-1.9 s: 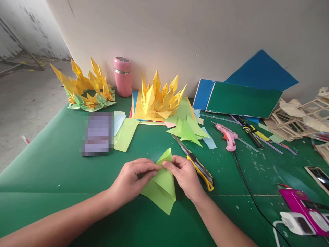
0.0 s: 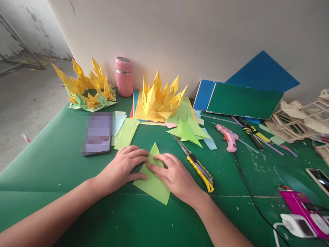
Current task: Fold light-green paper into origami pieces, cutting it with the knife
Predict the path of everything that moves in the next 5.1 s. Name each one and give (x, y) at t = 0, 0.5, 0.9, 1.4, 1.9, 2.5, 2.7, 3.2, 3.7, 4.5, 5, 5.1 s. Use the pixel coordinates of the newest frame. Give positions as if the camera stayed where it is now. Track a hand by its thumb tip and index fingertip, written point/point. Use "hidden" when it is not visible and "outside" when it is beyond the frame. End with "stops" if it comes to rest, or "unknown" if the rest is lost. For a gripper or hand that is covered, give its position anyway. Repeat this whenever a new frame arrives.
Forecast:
light-green paper sheet: (154, 178) (154, 179) (154, 179) (154, 180) (155, 180) (155, 179) (155, 179) (154, 178) (154, 179) (151, 188) stops
left hand: (148, 176)/(149, 164) (148, 176)/(151, 162) (152, 172)/(150, 163) (152, 166)/(149, 164) (150, 166)/(147, 165) (150, 166)/(147, 165) (150, 166)/(147, 165) (152, 166)/(149, 163) (152, 168)/(153, 148) (153, 166)/(148, 170) stops
right hand: (156, 172)/(145, 166) (155, 172)/(144, 166) (155, 172)/(144, 166) (159, 165)/(151, 161) (164, 155)/(154, 147) (166, 154)/(155, 144) (167, 157)/(156, 148) (168, 166)/(158, 164) (155, 167)/(157, 143) (155, 159)/(158, 158) (157, 159)/(159, 159) (158, 158)/(159, 159)

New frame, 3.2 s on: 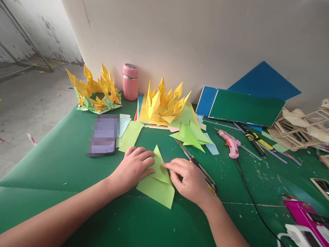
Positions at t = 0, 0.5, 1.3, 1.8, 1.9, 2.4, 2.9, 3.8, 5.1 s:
light-green paper sheet: (157, 180) (157, 182) (154, 191) (154, 191) (153, 191) (153, 180) (147, 161) (158, 155) (153, 165)
left hand: (155, 169)/(152, 165) (155, 170)/(156, 151) (157, 169)/(152, 173) (157, 170)/(152, 174) (157, 170)/(152, 175) (151, 161)/(156, 160) (143, 144)/(144, 135) (144, 146)/(149, 146) (147, 164)/(149, 166)
right hand: (171, 169)/(161, 167) (158, 170)/(160, 146) (159, 162)/(162, 161) (161, 161)/(163, 162) (162, 161)/(163, 162) (162, 159)/(161, 158) (164, 160)/(167, 169) (169, 170)/(160, 166) (159, 171)/(159, 176)

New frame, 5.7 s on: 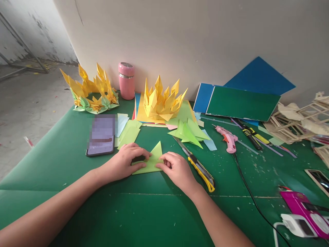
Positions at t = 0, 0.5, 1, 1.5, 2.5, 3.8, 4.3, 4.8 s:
yellow utility knife: (197, 166) (197, 166) (197, 166) (197, 166) (197, 166) (197, 166) (191, 159) (178, 161)
left hand: (147, 163)/(149, 160) (146, 161)/(153, 165) (147, 164)/(153, 166) (147, 163)/(155, 166) (149, 166)/(153, 168) (148, 164)/(152, 168) (149, 170)/(153, 165) (148, 169)/(153, 171)
right hand: (157, 163)/(159, 165) (157, 162)/(160, 165) (157, 163)/(160, 165) (158, 163)/(160, 163) (156, 168)/(156, 169) (158, 168)/(159, 168) (182, 157)/(186, 154) (181, 162)/(173, 156)

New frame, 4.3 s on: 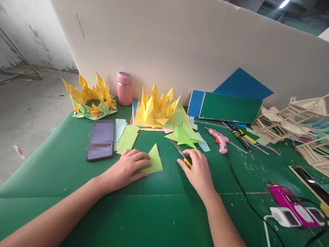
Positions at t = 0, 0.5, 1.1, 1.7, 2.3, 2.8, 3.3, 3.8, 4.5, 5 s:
yellow utility knife: (187, 160) (176, 162) (180, 166) (181, 168) (178, 171) (173, 178) (180, 173) (169, 178) (172, 171) (200, 167)
left hand: (148, 173)/(152, 167) (147, 171)/(152, 173) (149, 171)/(150, 170) (143, 163)/(151, 166) (145, 164)/(150, 167) (144, 165)/(150, 169) (141, 162)/(150, 168) (137, 163)/(149, 168) (141, 163)/(150, 166) (144, 174)/(154, 163)
right hand: (179, 158)/(182, 156) (178, 163)/(171, 158) (172, 165)/(166, 164) (175, 168)/(168, 167) (170, 171)/(163, 170) (168, 176)/(160, 175) (173, 171)/(166, 169) (159, 176)/(153, 174) (171, 171)/(163, 166) (174, 157)/(161, 146)

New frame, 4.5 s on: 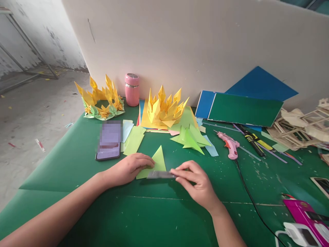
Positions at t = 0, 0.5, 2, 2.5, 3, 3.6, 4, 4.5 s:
light-green paper sheet: (156, 163) (156, 163) (168, 158) (169, 158) (163, 160) (161, 157) (160, 153) (157, 154)
yellow utility knife: (177, 176) (205, 171) stops
left hand: (146, 164)/(155, 168) (149, 175)/(159, 166) (153, 156)/(152, 165) unknown
right hand: (176, 175)/(168, 170) (179, 161)/(167, 148) (183, 154)/(173, 155) (182, 154)/(172, 154) (176, 156)/(166, 157) (167, 163)/(163, 153) (168, 158)/(165, 150) (168, 155)/(164, 148)

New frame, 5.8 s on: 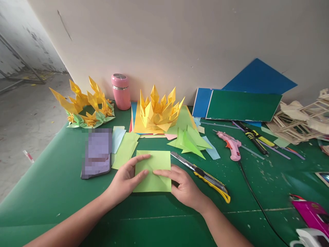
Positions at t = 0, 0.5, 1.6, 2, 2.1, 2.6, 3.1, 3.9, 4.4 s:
light-green paper sheet: (153, 171) (158, 167) (155, 175) (160, 175) (160, 175) (162, 174) (162, 175) (159, 174) (154, 174)
left hand: (150, 168)/(150, 156) (159, 207)/(158, 170) (150, 172)/(151, 172) (151, 173)/(152, 178) (153, 175)/(153, 180) (157, 178)/(153, 175) (153, 176)/(150, 179) (152, 174)/(157, 174) (149, 170)/(154, 171)
right hand: (169, 179)/(152, 171) (165, 170)/(160, 170) (164, 168)/(167, 171) (164, 168)/(168, 170) (165, 167)/(168, 167) (161, 170)/(157, 165) (160, 172)/(157, 168) (162, 167)/(159, 166) (163, 171)/(158, 174)

